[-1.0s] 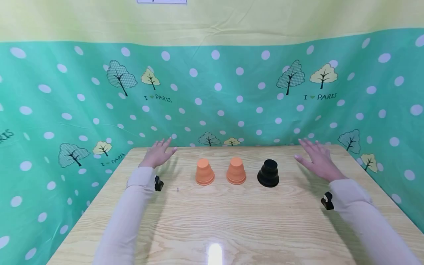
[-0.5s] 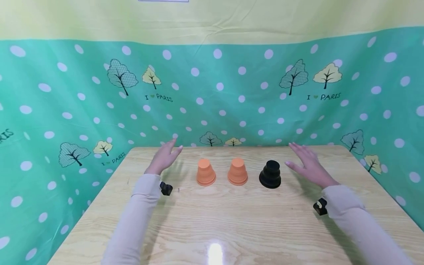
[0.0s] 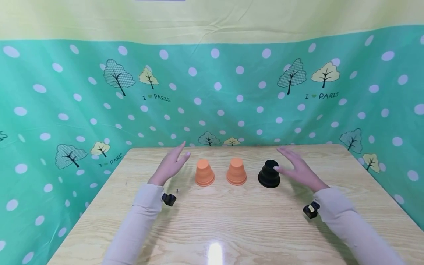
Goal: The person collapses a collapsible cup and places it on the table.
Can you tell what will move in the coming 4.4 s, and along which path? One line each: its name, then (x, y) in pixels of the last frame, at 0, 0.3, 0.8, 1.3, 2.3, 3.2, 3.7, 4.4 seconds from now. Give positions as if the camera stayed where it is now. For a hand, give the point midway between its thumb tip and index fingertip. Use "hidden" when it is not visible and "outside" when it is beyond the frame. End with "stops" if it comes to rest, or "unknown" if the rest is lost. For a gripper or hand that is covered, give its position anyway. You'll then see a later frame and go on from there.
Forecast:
black collapsible cup: (269, 174) (269, 174) (269, 174) (269, 175) (255, 165) (240, 163) stops
left hand: (184, 147) (191, 151) (200, 156) (210, 159) (234, 159) (234, 154) stops
right hand: (276, 158) (271, 160) (269, 163) (268, 166) (257, 164) (242, 169) stops

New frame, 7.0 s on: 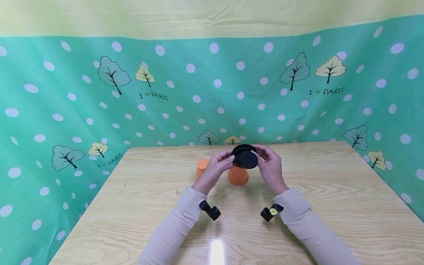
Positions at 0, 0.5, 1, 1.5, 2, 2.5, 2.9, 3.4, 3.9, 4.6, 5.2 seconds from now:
black collapsible cup: (244, 157) (242, 156) (240, 164) (241, 168) (243, 162) (242, 162) (240, 167) (243, 167) (244, 161) (244, 168) (246, 163)
right hand: (251, 150) (249, 150) (244, 153) (240, 160) (248, 154) (247, 154) (241, 158) (244, 158) (248, 152) (242, 158) (247, 153)

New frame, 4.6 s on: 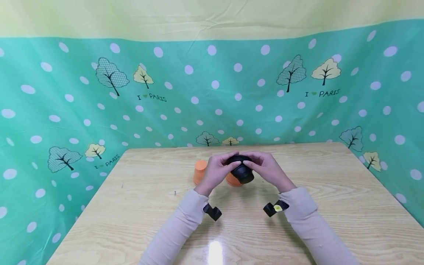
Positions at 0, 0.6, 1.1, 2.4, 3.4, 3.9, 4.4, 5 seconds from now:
black collapsible cup: (241, 169) (244, 163) (243, 164) (245, 161) (245, 162) (245, 161) (243, 161) (240, 162)
right hand: (240, 159) (245, 154) (245, 154) (248, 152) (248, 153) (248, 153) (247, 153) (244, 158)

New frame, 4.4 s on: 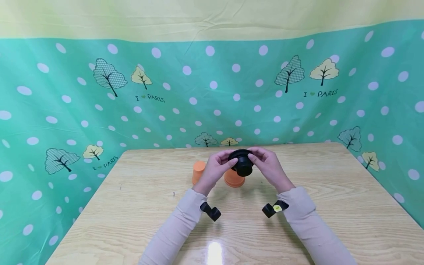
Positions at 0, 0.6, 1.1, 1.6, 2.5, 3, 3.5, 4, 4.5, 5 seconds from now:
right hand: (245, 154) (242, 159) (242, 160) (242, 160) (246, 154) (245, 154) (239, 163) (239, 161) (244, 155) (242, 156)

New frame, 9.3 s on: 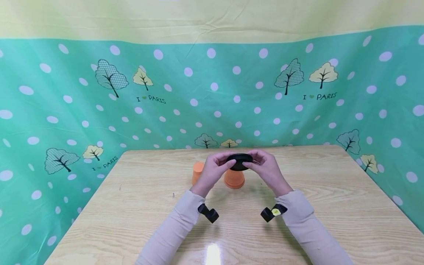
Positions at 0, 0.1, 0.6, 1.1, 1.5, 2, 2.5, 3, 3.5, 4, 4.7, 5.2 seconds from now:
black collapsible cup: (240, 161) (239, 162) (238, 161) (239, 160) (240, 160) (240, 160) (240, 161) (250, 160) (265, 166) (272, 172) stops
right hand: (243, 160) (242, 160) (243, 156) (242, 156) (243, 154) (242, 155) (241, 159) (250, 161) (265, 164) (272, 171) (274, 174) (273, 175)

